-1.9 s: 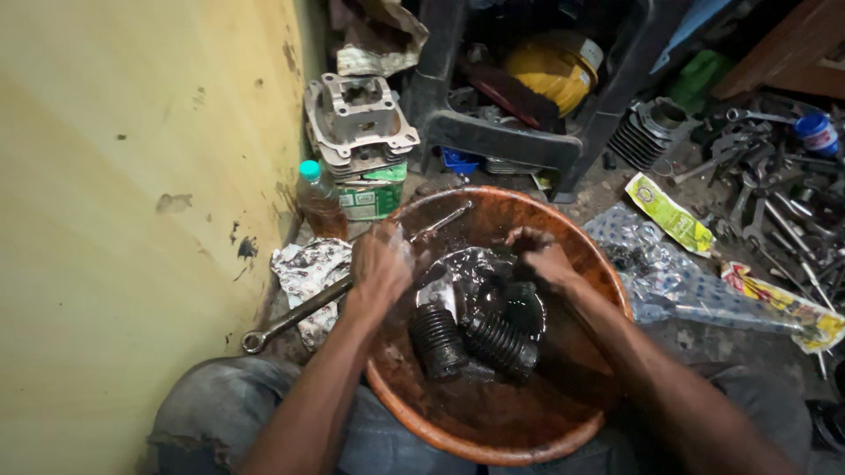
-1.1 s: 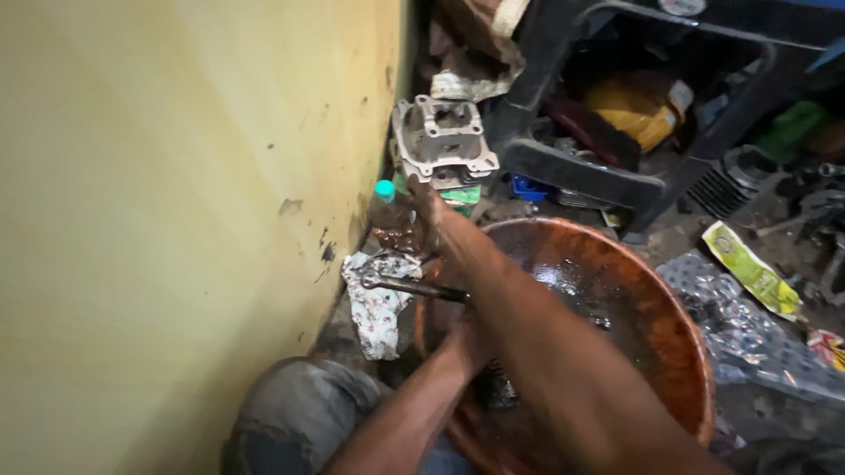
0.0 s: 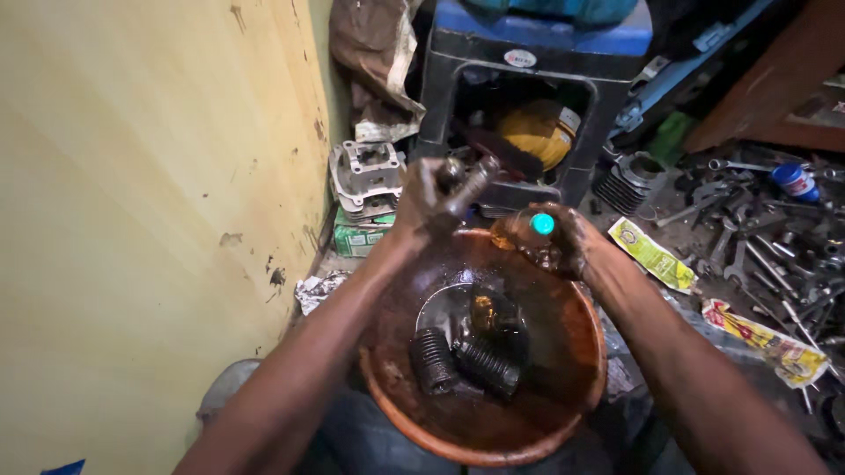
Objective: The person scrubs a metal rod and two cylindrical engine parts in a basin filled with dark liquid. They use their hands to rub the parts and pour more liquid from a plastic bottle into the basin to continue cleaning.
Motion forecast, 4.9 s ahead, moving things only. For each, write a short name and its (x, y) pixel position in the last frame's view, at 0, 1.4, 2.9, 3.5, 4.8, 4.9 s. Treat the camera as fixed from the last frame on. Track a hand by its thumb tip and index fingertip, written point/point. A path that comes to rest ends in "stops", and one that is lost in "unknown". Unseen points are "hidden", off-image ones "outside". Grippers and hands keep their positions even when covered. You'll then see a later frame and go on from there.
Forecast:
metal rod with ring end: (456, 198) (459, 274) (452, 276) (447, 271) (443, 266) (442, 265)
clear plastic bottle with teal cap: (535, 237) (569, 128) (568, 150) (563, 174) (560, 171) (556, 177)
left hand: (485, 172)/(453, 200) (487, 241)/(473, 199) (440, 202)/(466, 210) (443, 228)/(452, 224) (454, 232)/(446, 219) (458, 229)/(442, 209)
right hand: (535, 204)/(520, 217) (561, 150)/(564, 113) (560, 182)/(597, 141) (556, 206)/(597, 159) (538, 199)/(593, 161) (534, 199)/(585, 160)

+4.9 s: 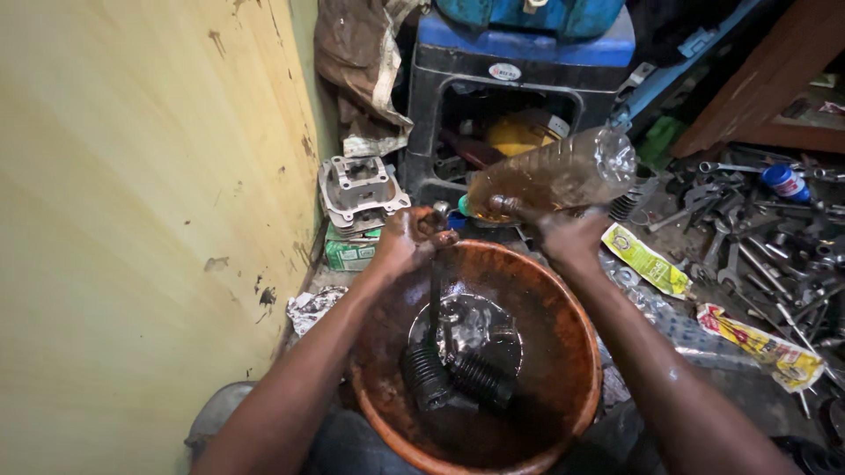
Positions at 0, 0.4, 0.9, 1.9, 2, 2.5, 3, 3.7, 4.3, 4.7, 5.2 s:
metal rod with ring end: (436, 274) (436, 272) (437, 273) (436, 273) (436, 272) (438, 274) (438, 274) (437, 275) (431, 265) (425, 256) (413, 251)
clear plastic bottle with teal cap: (552, 175) (547, 176) (559, 171) (562, 184) (562, 183) (565, 182) (569, 182) (550, 202) (538, 218) (534, 223) (531, 235)
left hand: (450, 236)/(433, 216) (447, 223)/(443, 211) (444, 224)/(439, 207) (437, 220)/(440, 208) (442, 223)/(434, 208) (442, 207)/(453, 210) (435, 224)/(453, 200) (451, 244)/(454, 234) (426, 259)/(429, 256) (424, 245)/(426, 244) (412, 237)/(413, 238)
right hand: (528, 205)/(581, 161) (514, 208)/(557, 172) (534, 214)/(577, 177) (540, 209)/(570, 182) (541, 212)/(562, 180) (543, 209)/(555, 171) (558, 214)/(584, 177) (526, 231)/(553, 198) (512, 251)/(534, 240) (507, 251)/(526, 214) (510, 261)/(533, 216)

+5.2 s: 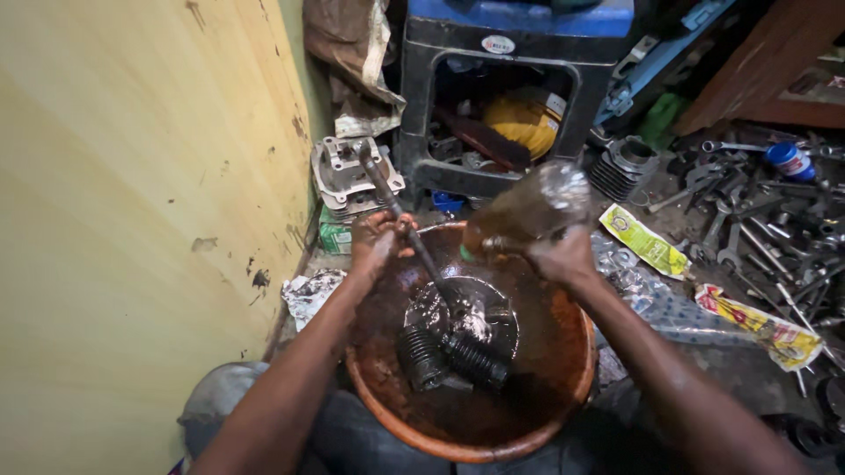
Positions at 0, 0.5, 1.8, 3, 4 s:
metal rod with ring end: (409, 232) (408, 228) (411, 229) (458, 225) (369, 230)
clear plastic bottle with teal cap: (528, 214) (526, 230) (554, 223) (572, 179) (421, 199)
left hand: (408, 218)/(409, 218) (405, 217)/(409, 215) (404, 207)/(398, 199) (465, 213)/(465, 205) (369, 218)/(363, 210)
right hand: (507, 240)/(530, 194) (511, 257)/(535, 207) (523, 258)/(567, 211) (551, 177)/(549, 180) (442, 165)/(424, 193)

